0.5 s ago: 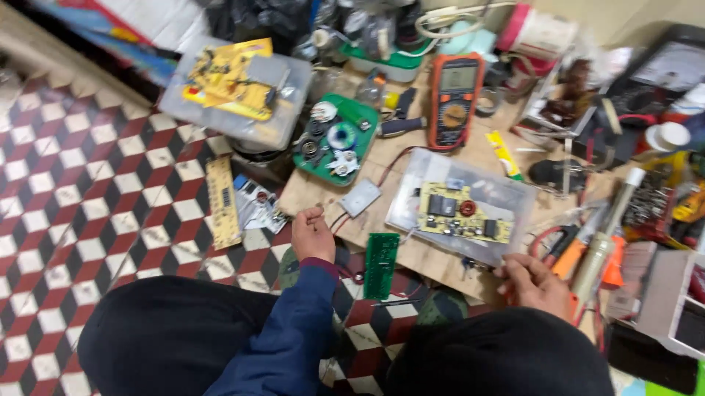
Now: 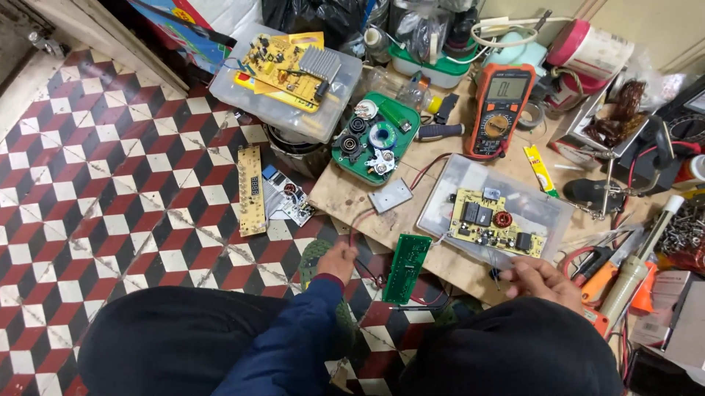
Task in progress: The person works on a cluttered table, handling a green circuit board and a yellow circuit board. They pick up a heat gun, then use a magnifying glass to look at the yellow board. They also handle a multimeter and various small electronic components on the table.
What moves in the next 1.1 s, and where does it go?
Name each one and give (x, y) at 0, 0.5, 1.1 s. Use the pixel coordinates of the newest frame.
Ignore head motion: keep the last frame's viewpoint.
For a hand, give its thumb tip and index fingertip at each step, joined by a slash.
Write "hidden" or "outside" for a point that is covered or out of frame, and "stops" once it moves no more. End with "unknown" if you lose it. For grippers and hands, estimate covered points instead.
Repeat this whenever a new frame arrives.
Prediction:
red and black multimeter test leads: (354, 233) (369, 221) (447, 212)
left hand: (350, 249)/(355, 257) (369, 210)/(378, 229) (388, 150)/(405, 159)
right hand: (519, 264)/(513, 262) (496, 231)/(485, 234) (433, 278)/(408, 279)

